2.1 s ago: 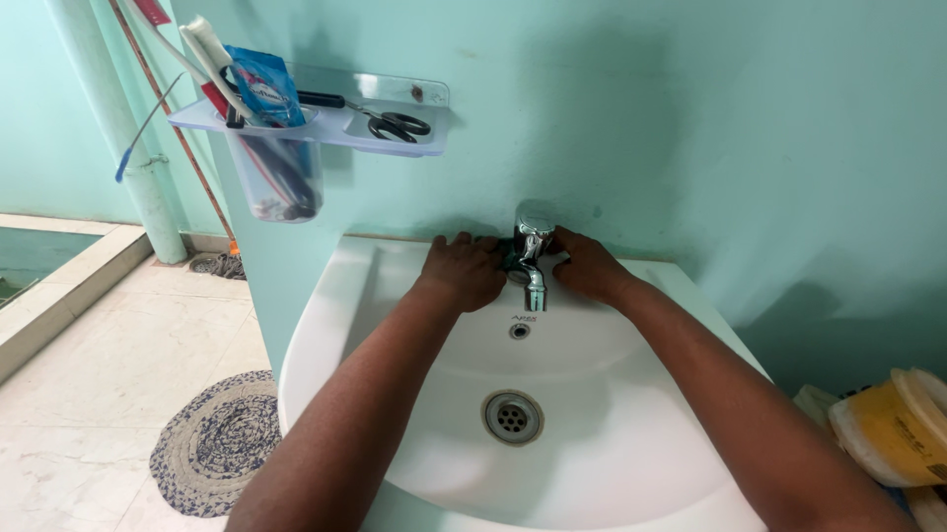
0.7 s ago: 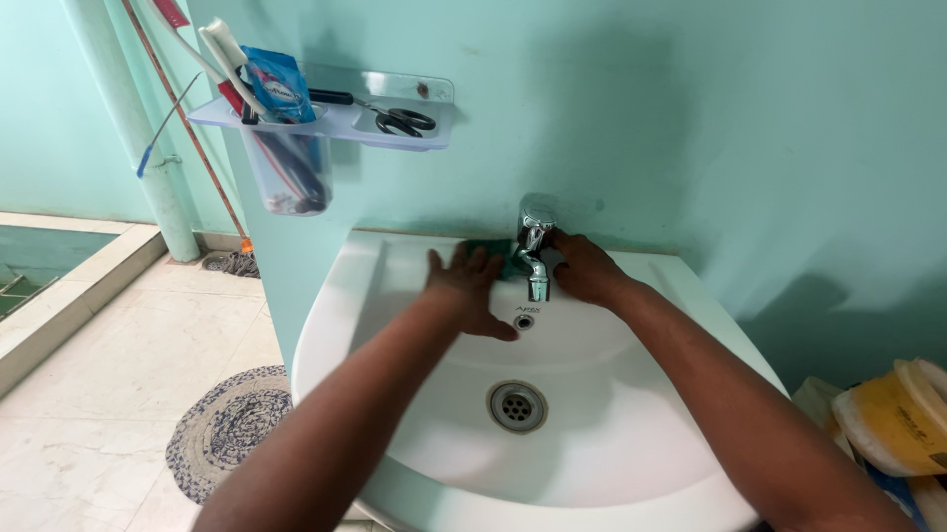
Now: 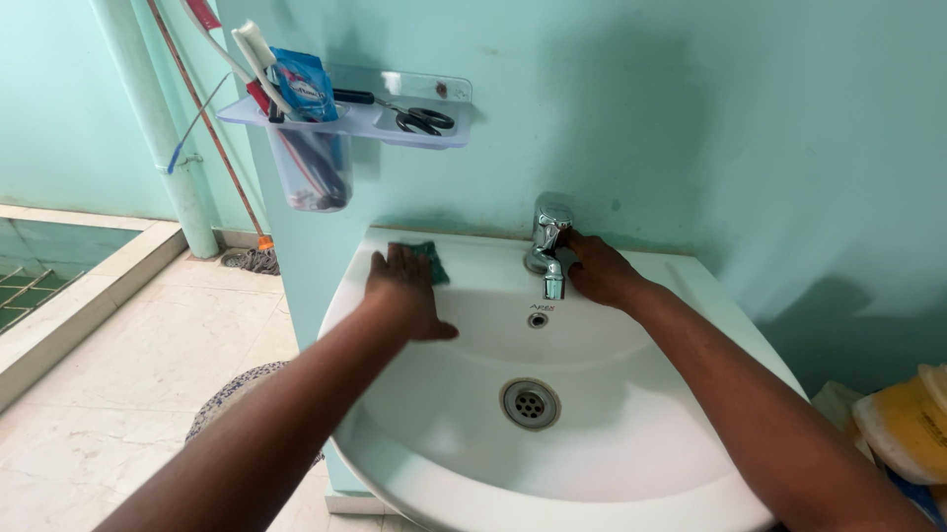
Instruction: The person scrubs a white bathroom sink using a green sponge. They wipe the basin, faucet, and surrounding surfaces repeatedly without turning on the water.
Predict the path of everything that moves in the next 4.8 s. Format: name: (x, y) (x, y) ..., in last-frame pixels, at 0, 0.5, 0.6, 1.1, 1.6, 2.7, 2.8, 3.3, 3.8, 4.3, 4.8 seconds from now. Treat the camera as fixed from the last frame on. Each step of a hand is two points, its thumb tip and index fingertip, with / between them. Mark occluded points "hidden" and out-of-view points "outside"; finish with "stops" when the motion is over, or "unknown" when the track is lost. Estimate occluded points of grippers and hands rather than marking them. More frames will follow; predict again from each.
green scouring sponge: (420, 263) (393, 232) (384, 246) (378, 287) (388, 236) (390, 249) (393, 238) (387, 283) (378, 343) (366, 429) (383, 461)
left hand: (452, 338)/(419, 253) (425, 315)/(387, 229) (421, 326)/(378, 238) (414, 369)/(375, 276) (412, 310)/(384, 231) (381, 283)/(371, 229) (378, 268)/(366, 230) (366, 232)/(364, 229) (372, 234)/(373, 222) (400, 249)/(395, 242) (414, 284)/(401, 273)
right hand: (580, 270)/(555, 242) (582, 268)/(555, 239) (581, 268)/(554, 239) (580, 267)/(552, 239) (576, 265)/(560, 242) (439, 297)/(381, 244) (431, 291)/(378, 249) (404, 317)/(353, 288) (411, 327)/(350, 273) (419, 432)/(321, 422) (422, 464)/(342, 462)

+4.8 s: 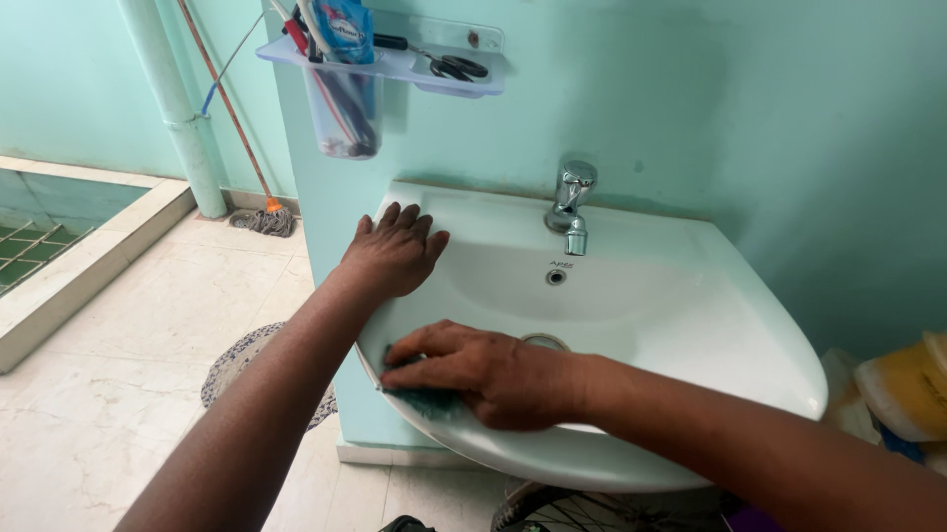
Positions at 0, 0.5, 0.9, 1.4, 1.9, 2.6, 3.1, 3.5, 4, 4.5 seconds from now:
green scouring sponge: (422, 389) (530, 441) hidden hidden hidden hidden (514, 404) (659, 424) (685, 292) (618, 373)
left hand: (441, 234)/(425, 225) (443, 245)/(430, 216) (445, 251)/(433, 220) (470, 278)/(462, 240) (516, 285)/(504, 252) (510, 225)/(498, 202) (506, 232)/(496, 213) stops
right hand: (457, 394)/(384, 387) (563, 478)/(512, 435) (458, 519)/(480, 410) (463, 527)/(496, 426) (689, 464)/(681, 416) (698, 393)/(700, 433) (500, 374)/(477, 408) (634, 390)/(619, 433) (680, 338)/(665, 316) (625, 387)/(603, 358)

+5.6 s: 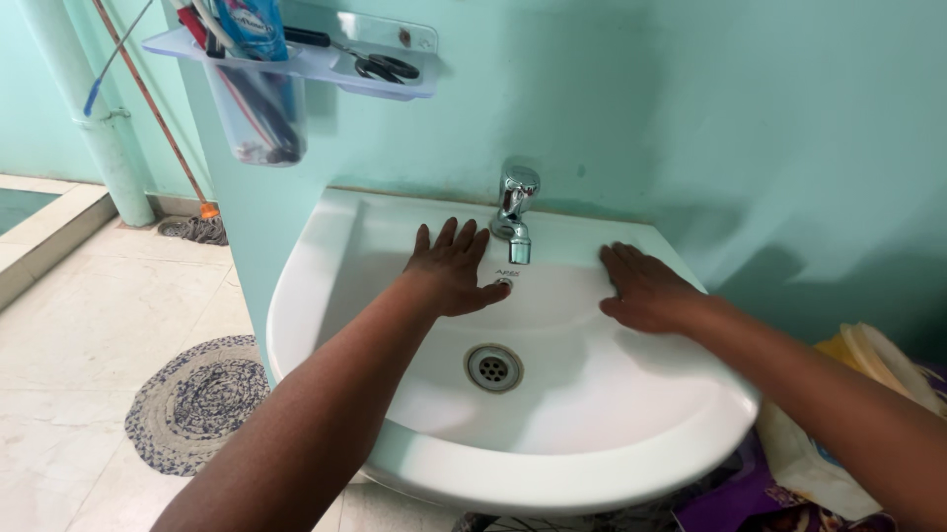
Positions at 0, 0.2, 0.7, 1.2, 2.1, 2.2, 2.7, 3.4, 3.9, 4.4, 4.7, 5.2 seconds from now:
green scouring sponge: hidden hidden hidden hidden hidden hidden hidden hidden (499, 319) (539, 285) (524, 282) (500, 277)
left hand: (505, 295)/(482, 231) (503, 312)/(483, 228) (494, 313)/(477, 224) (466, 304)/(447, 216) (438, 324)/(433, 228) (439, 319)/(429, 227) (415, 284)/(405, 207) (448, 256)/(431, 228) (445, 264)/(428, 226) stops
right hand: (603, 305)/(606, 251) (572, 301)/(565, 238) (574, 293)/(559, 230) (576, 291)/(564, 232) (474, 310)/(451, 241) (456, 297)/(439, 226) (414, 275)/(398, 236) (434, 350)/(402, 313) (543, 344)/(498, 335) (581, 314)/(534, 301) (560, 311)/(516, 301) (537, 313)/(495, 296)

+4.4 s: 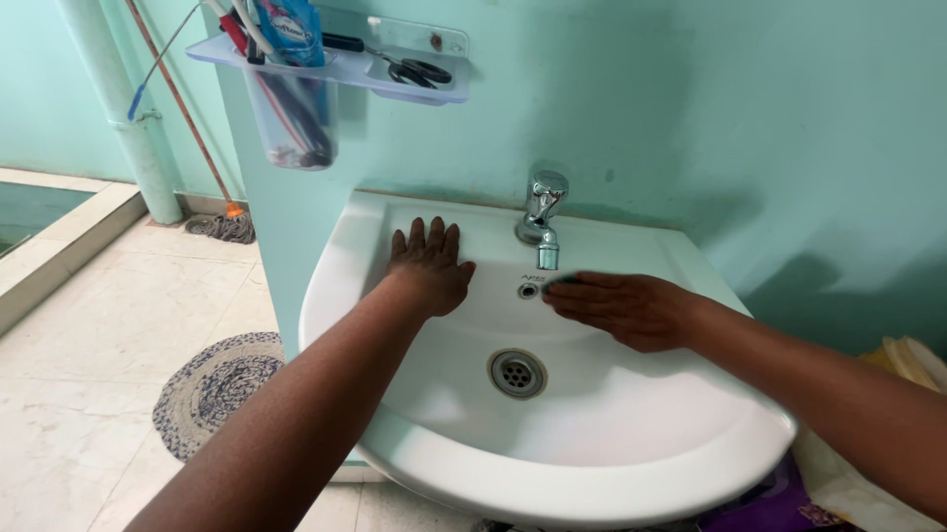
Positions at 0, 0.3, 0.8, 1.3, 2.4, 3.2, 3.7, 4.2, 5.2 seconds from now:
green scouring sponge: (562, 285) (548, 282) (524, 277) (559, 270) (547, 374) (401, 353) (463, 426) (437, 358) (642, 447)
left hand: (470, 263)/(452, 223) (468, 264)/(451, 223) (467, 265)/(449, 223) (468, 266)/(450, 225) (464, 266)/(452, 225) (473, 244)/(454, 229) (472, 253)/(454, 228) (470, 255)/(454, 228) (471, 263)/(456, 233)
right hand: (606, 315)/(557, 302) (584, 312)/(540, 301) (561, 314)/(519, 296) (575, 302)/(548, 289) (595, 350)/(580, 345) (422, 382)/(389, 326) (513, 438)/(453, 422) (471, 399)/(421, 355) (627, 435)/(621, 456)

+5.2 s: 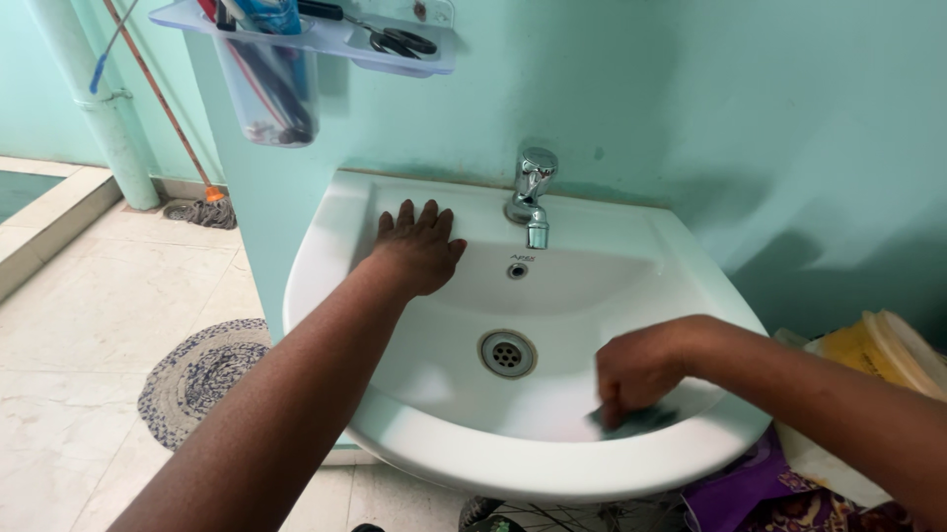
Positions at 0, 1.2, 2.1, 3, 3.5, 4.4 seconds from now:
green scouring sponge: (632, 421) (399, 353) (394, 309) (398, 306) (413, 311) (371, 336)
left hand: (461, 242)/(445, 212) (460, 228)/(447, 213) (459, 218)/(450, 214) (456, 222)/(451, 213) (456, 220)/(449, 212) (465, 189)/(444, 214)
right hand: (617, 411)/(611, 431) (415, 384)/(375, 331) (413, 342)/(381, 301) (428, 331)/(389, 276) (435, 340)/(410, 315) (405, 361)/(357, 301)

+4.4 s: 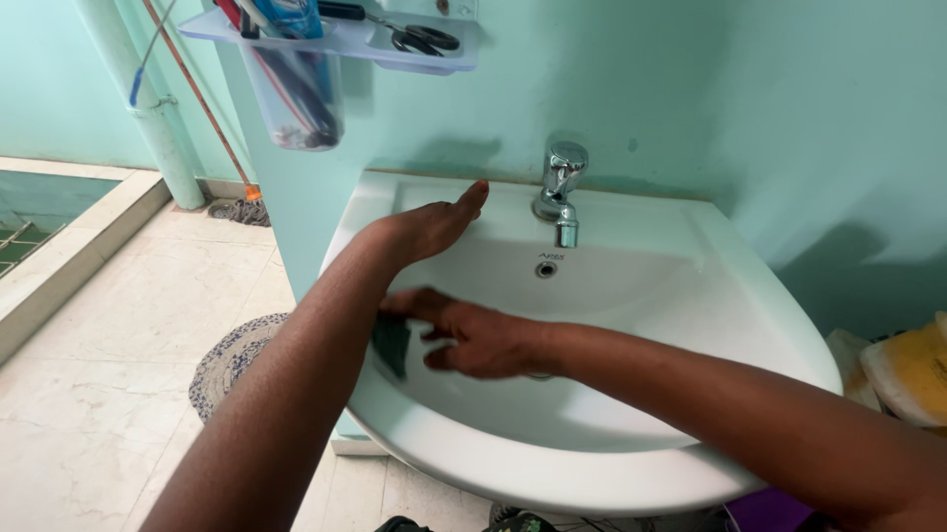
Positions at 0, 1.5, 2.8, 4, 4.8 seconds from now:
green scouring sponge: (392, 341) (509, 425) (554, 441) (622, 449) (641, 445)
left hand: (486, 187)/(467, 213) (516, 257)/(495, 228) (512, 256)/(493, 231) stops
right hand: (426, 366)/(379, 305) (556, 429)/(496, 429) (579, 452)/(529, 446) (677, 465)/(582, 447) (613, 425)/(636, 440)

